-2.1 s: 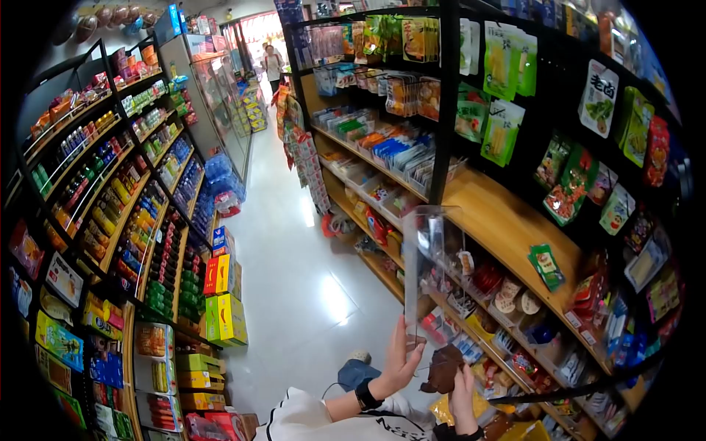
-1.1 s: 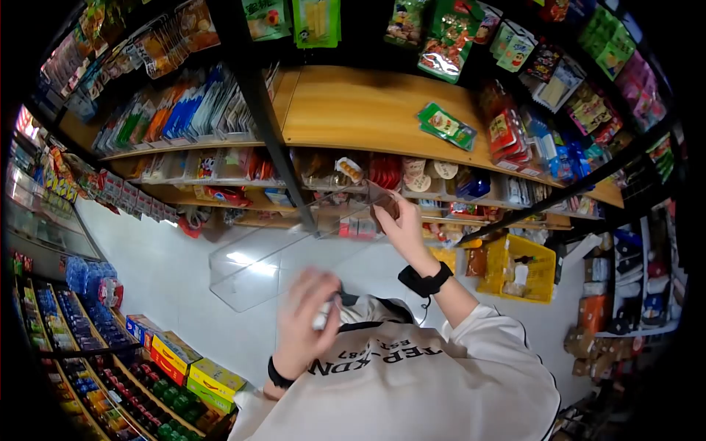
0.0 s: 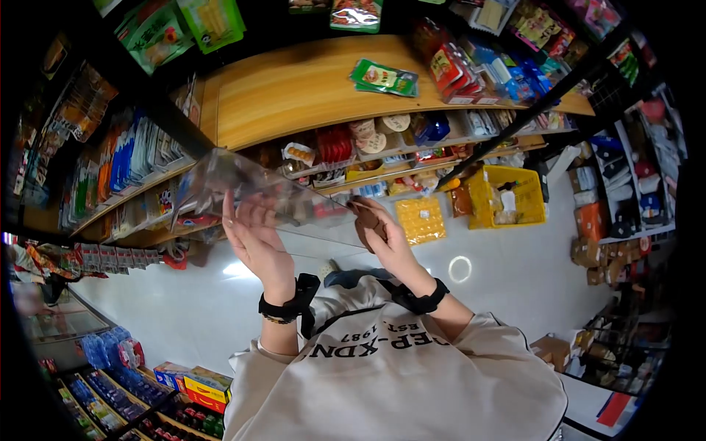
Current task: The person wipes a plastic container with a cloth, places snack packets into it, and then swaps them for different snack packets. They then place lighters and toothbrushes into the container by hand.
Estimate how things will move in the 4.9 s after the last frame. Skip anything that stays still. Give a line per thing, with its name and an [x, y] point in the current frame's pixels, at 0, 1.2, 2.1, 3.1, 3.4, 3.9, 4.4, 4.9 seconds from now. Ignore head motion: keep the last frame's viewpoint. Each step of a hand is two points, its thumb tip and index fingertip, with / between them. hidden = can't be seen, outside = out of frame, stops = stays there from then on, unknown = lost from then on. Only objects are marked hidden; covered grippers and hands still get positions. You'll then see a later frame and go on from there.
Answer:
clear plastic container: [270, 206] [490, 219] [373, 208] [286, 177] [299, 177] [354, 222] [419, 249] [465, 242]
brown cloth: [367, 224] [473, 234] [410, 211] [312, 89] stops
green snack packets: [385, 78] [385, 78] [385, 78] [394, 83] [385, 78] [411, 153] [433, 242] [469, 245]
left hand: [226, 219]/[229, 187] [409, 193]/[397, 166] [307, 229]/[294, 212] [294, 189]/[293, 178] [300, 178]/[298, 174] [362, 194]/[356, 192] [425, 224]/[412, 222] [470, 235]/[459, 226]
right hand: [367, 226]/[363, 204] [499, 224]/[481, 220] [427, 181]/[421, 196] [393, 86]/[407, 74] [389, 83]/[397, 71] [389, 219]/[375, 214] [441, 210]/[434, 193] [487, 231]/[478, 224]

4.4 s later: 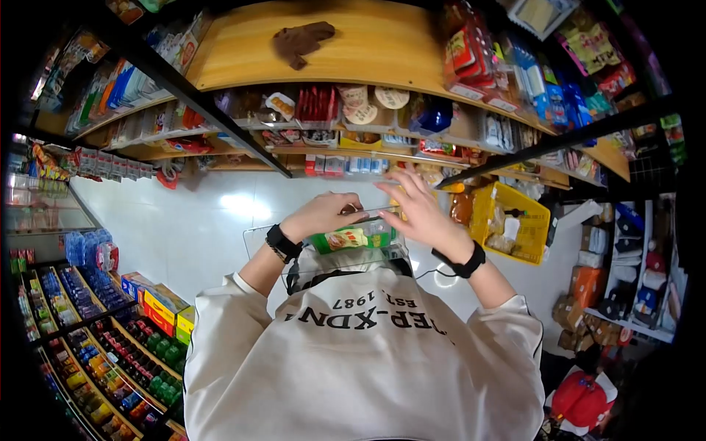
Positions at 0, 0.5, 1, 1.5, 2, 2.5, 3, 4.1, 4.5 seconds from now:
clear plastic container: [331, 240] [383, 250] [480, 227] [470, 146] [465, 132] hidden hidden [464, 130] [464, 130]
green snack packets: [351, 238] [403, 258] [490, 247] [470, 148] [464, 131] hidden hidden [464, 128] [464, 128]
clear plastic container with price label: [468, 55] [468, 55] [468, 55] [468, 55] [468, 55] [468, 55] [457, 62] [353, 186] [364, 213]
bunch of red snack packets: [468, 61] [468, 61] [468, 61] [468, 61] [468, 61] [468, 61] [456, 76] [380, 225] [396, 256]
bunch of red snack packets: [461, 24] [461, 24] [461, 24] [461, 24] [461, 24] [461, 24] [461, 35] [326, 135] [336, 172]
left hand: [366, 216]/[357, 209] [417, 249]/[413, 232] [459, 212]/[465, 201] [363, 201]/[366, 193] [309, 154]/[311, 146] [314, 131]/[321, 124] [294, 150]/[303, 142] [308, 159]/[345, 144] [321, 204]/[358, 184]
right hand: [384, 206]/[384, 184] [441, 252]/[434, 240] [496, 266]/[489, 262] [488, 162]/[482, 164] [479, 141]/[487, 142] [482, 85]/[489, 105] [460, 97]/[461, 100] [439, 267]/[446, 209] [421, 232]/[411, 191]

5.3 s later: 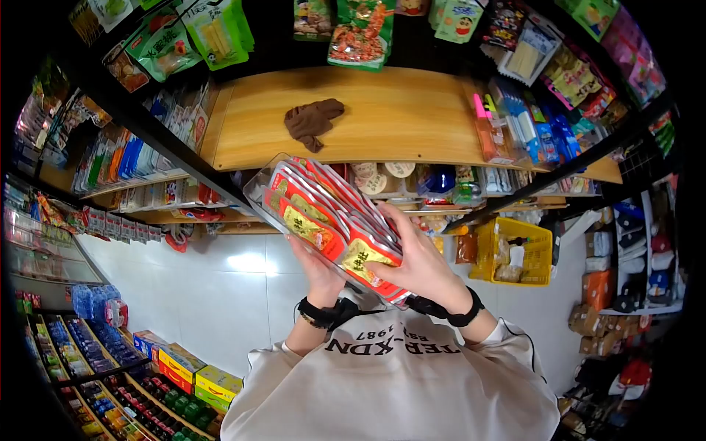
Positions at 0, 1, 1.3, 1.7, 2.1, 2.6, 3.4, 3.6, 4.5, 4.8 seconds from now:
clear plastic container with price label: [325, 232] [270, 196] [270, 189] [273, 187] [272, 189] [271, 191] [266, 201] [273, 205] [311, 224] [336, 239]
bunch of red snack packets: [372, 259] [307, 209] [309, 202] [320, 208] [314, 224] [331, 228] [351, 245] [359, 248] [460, 148] [445, 116]
bunch of red snack packets: [307, 209] [258, 180] [261, 176] [266, 170] [266, 175] [266, 182] [261, 191] [269, 194] [315, 213] [344, 233]
left hand: [286, 233]/[311, 205] [225, 199]/[255, 175] [224, 191]/[255, 171] [232, 183]/[264, 167] unknown
right hand: [371, 265]/[386, 202] [298, 217]/[316, 174] [300, 207]/[324, 166] [315, 210]/[322, 163] [309, 231]/[309, 177] [329, 234]/[338, 181] [355, 264]/[361, 201] [365, 267]/[368, 205] [462, 156]/[470, 132] [442, 122]/[459, 105]

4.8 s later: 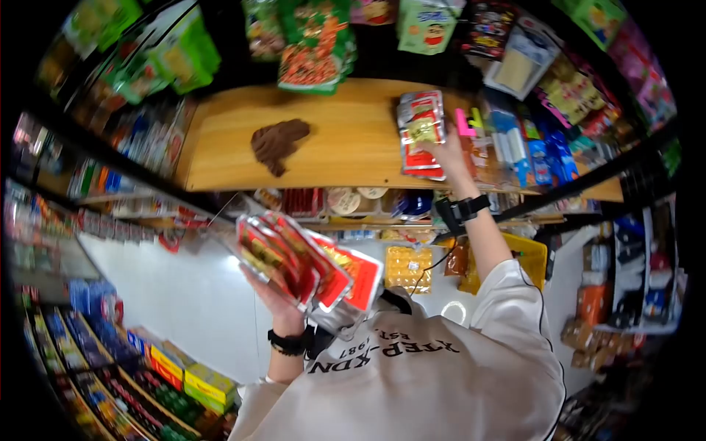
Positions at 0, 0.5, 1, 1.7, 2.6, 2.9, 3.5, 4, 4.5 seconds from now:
brown cloth: [279, 143] [279, 143] [279, 143] [279, 143] [279, 143] [279, 143] [279, 143] [260, 140] [168, 282]
clear plastic container with price label: [292, 267] [321, 266] [313, 251] [257, 240] [266, 248] [284, 260] [295, 271] [218, 279] [179, 280]
bunch of red snack packets: [298, 262] [325, 258] [319, 250] [267, 244] [360, 120] [355, 122] [333, 128] stops
left hand: [241, 264]/[259, 236] [278, 265]/[308, 240] [276, 251]/[304, 230] [232, 242]/[258, 225] [222, 248]/[255, 227] [240, 257]/[271, 234] [251, 278]/[275, 253] [185, 292]/[209, 257] [184, 295]/[169, 269]
right hand: [417, 141]/[441, 120] [387, 250]/[394, 243] [352, 243]/[355, 232] [264, 260]/[275, 215] [354, 123]/[392, 96] [350, 130]/[383, 97] [312, 157]/[324, 115] [270, 145]/[258, 131] [165, 284]/[163, 261]

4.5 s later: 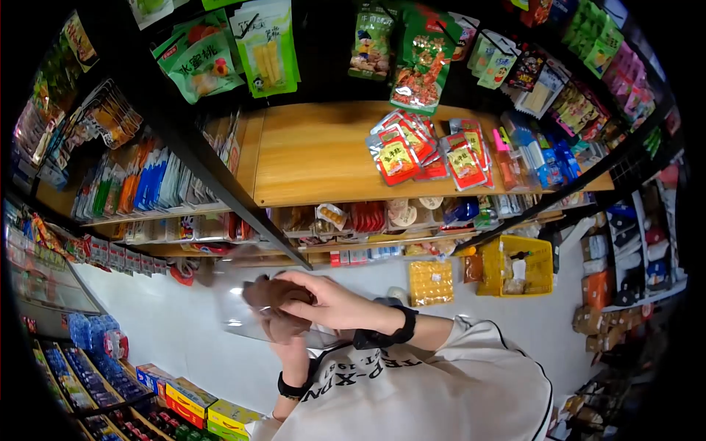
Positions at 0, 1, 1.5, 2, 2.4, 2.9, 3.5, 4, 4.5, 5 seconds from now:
brown cloth: [278, 305] [362, 360] [429, 385] [454, 396] [450, 380] [427, 336] [440, 393] [494, 360] [382, 403] [358, 334]
clear plastic container with price label: [276, 303] [328, 347] [420, 361] [448, 378] [429, 377] [444, 366] [426, 355] [469, 370] [376, 410] [350, 334]
left hand: [295, 318]/[250, 294] [348, 397]/[293, 315] [427, 387]/[404, 346] [458, 403]/[430, 363] [430, 409]/[399, 353] [421, 371]/[434, 336] [408, 361]/[407, 325] [477, 397]/[452, 336] outside/[334, 390] [378, 367]/[347, 329]
right hand: [285, 306]/[272, 281] [383, 370]/[362, 359] [449, 386]/[429, 381] [474, 396]/[459, 392] [467, 384]/[449, 382] [449, 339]/[441, 338] [456, 397]/[446, 399] [504, 369]/[506, 347] [424, 404]/[407, 407] [386, 354]/[365, 337]

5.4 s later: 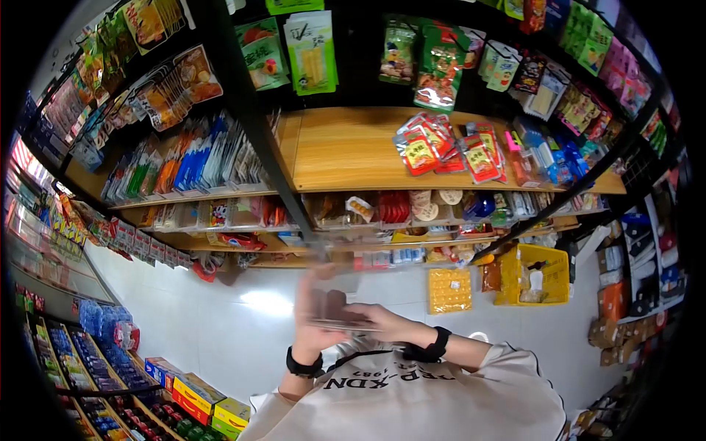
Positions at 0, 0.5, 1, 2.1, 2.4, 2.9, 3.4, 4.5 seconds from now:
brown cloth: [334, 309] [377, 252] [421, 276] [533, 282] [510, 306] [496, 307] [448, 318] [481, 332]
clear plastic container with price label: [342, 284] [371, 259] [396, 274] [434, 302] [460, 317] [450, 305] [419, 273] [450, 328]
left hand: [351, 335]/[316, 263] [363, 304]/[344, 250] [378, 295]/[344, 242] [363, 320]/[387, 313] [416, 362]/[445, 341] [476, 316]/[469, 296] [394, 307]/[422, 284] [401, 347]/[418, 340]
right hand: [355, 324]/[338, 310] [420, 251]/[391, 232] [424, 280]/[412, 258] [541, 284]/[531, 268] [516, 309]/[517, 286] [482, 334]/[491, 301] [454, 330]/[453, 313] [486, 324]/[478, 321]

